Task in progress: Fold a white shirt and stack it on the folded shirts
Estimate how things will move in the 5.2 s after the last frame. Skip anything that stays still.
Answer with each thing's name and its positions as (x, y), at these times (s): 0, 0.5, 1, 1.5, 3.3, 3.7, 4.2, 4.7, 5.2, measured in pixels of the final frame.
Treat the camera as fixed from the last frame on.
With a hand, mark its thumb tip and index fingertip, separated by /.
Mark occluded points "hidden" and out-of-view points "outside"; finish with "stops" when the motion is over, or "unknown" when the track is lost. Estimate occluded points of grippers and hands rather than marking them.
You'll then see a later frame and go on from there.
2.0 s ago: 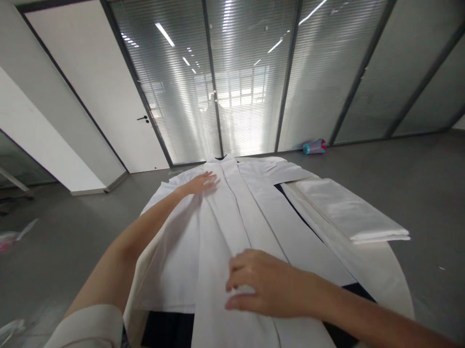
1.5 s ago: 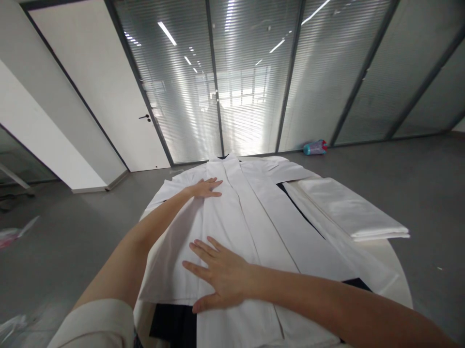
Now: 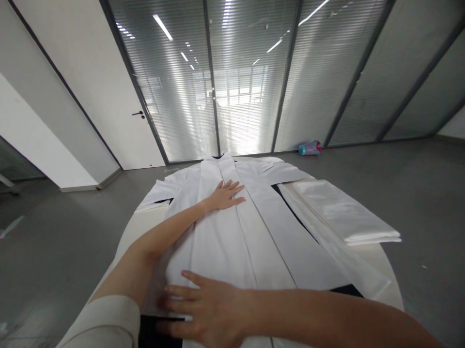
white shirt: (229, 242) (228, 245) (230, 249) (233, 247) (230, 235) (230, 219) (230, 216) stops
left hand: (244, 200)/(245, 187) (243, 200)/(245, 189) outside/(301, 339) outside (195, 264)/(200, 275) (198, 224)/(198, 241) (197, 226)/(184, 208) (201, 242)/(202, 224) (200, 233)/(198, 217)
right hand: outside/(161, 326) outside (300, 322)/(261, 274) (294, 278)/(270, 273) (278, 254)/(272, 258) (265, 221)/(268, 233) (265, 216)/(267, 213) (261, 220)/(264, 207) (261, 214)/(261, 199)

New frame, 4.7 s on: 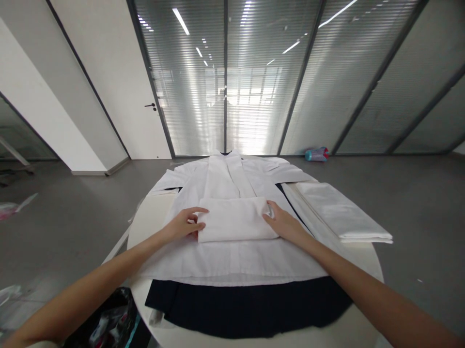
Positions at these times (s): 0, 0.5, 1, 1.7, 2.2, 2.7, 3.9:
white shirt: (232, 205) (232, 203) (231, 203) (232, 204) (231, 202) (232, 203) (234, 223)
left hand: (208, 224)/(208, 211) (207, 218)/(206, 205) (230, 225)/(234, 208) (229, 225)/(231, 207) (211, 236)/(223, 231) (207, 227)/(225, 221) (206, 222)/(209, 212)
right hand: (264, 212)/(267, 201) (264, 206)/(265, 193) (243, 217)/(246, 203) (243, 215)/(243, 202) (274, 233)/(262, 231) (278, 226)/(263, 221) (266, 225)/(263, 212)

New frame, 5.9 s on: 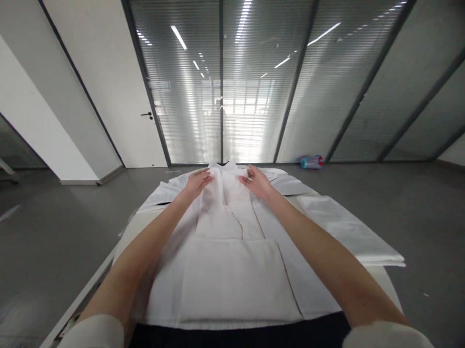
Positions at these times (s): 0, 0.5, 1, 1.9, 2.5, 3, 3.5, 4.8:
white shirt: (232, 242) (232, 242) (230, 242) (229, 242) (233, 248) (230, 254) stops
left hand: (210, 175)/(207, 170) (221, 188)/(226, 189) (224, 188)/(230, 188) (226, 193)/(232, 194) (227, 194)/(230, 192) unknown

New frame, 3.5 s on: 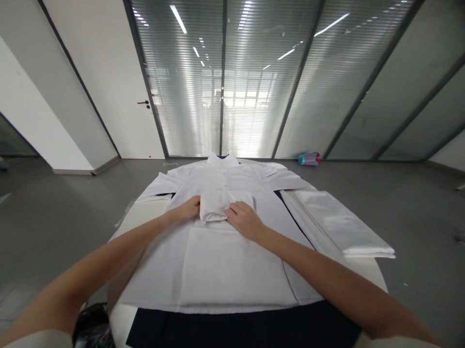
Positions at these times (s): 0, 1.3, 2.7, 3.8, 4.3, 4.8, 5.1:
white shirt: (232, 242) (231, 242) (234, 249) (232, 247) (232, 221) (231, 208) (230, 209)
left hand: (209, 199)/(210, 199) (207, 214)/(205, 202) (223, 268)/(234, 246) (182, 297)/(204, 270) (201, 239)/(205, 213) (207, 197)/(205, 206) (213, 188)/(213, 184)
right hand: (227, 214)/(229, 217) (256, 214)/(263, 220) (251, 266)/(242, 239) (287, 280)/(273, 263) (275, 209)/(270, 209) (251, 189)/(249, 192) (227, 189)/(231, 196)

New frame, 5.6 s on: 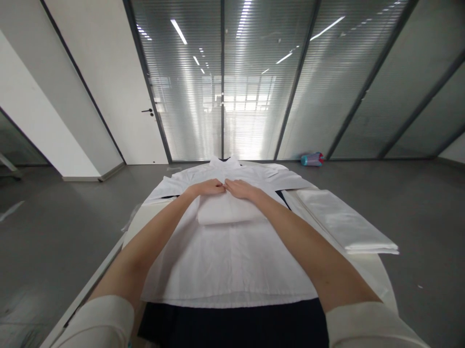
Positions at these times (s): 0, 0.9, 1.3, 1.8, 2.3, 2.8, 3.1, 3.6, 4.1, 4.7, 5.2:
white shirt: (231, 207) (231, 204) (233, 199) stops
left hand: (226, 191)/(220, 195) (219, 188)/(214, 186) (220, 209)/(223, 205) (214, 207)/(223, 200) (217, 202)/(219, 203) (225, 202)/(230, 196) (227, 203)/(230, 200) (225, 203)/(235, 195) stops
right hand: (224, 187)/(226, 189) (236, 186)/(241, 184) (249, 208)/(247, 204) (250, 206)/(240, 199) (253, 202)/(249, 203) (244, 204)/(241, 199) (242, 204)/(240, 203) (244, 205)/(241, 204) (243, 205)/(240, 204) (243, 206)/(239, 202) (249, 200)/(234, 192)

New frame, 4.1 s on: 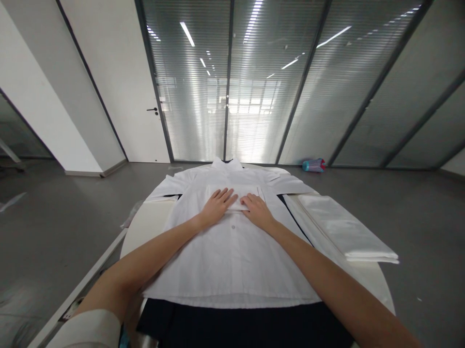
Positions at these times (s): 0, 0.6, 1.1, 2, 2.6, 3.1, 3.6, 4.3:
left hand: (226, 205)/(237, 197) (226, 205)/(237, 197) (225, 204)/(237, 196) (232, 213)/(240, 202) (231, 197)/(231, 186) (228, 197)/(222, 186) (229, 190)/(226, 184) (222, 190)/(216, 184)
right hand: (245, 208)/(242, 206) (244, 208)/(241, 204) (251, 203)/(236, 194) (240, 210)/(236, 197) (227, 191)/(233, 184) (236, 193)/(240, 186) (228, 186)/(230, 183) (248, 182)/(249, 183)

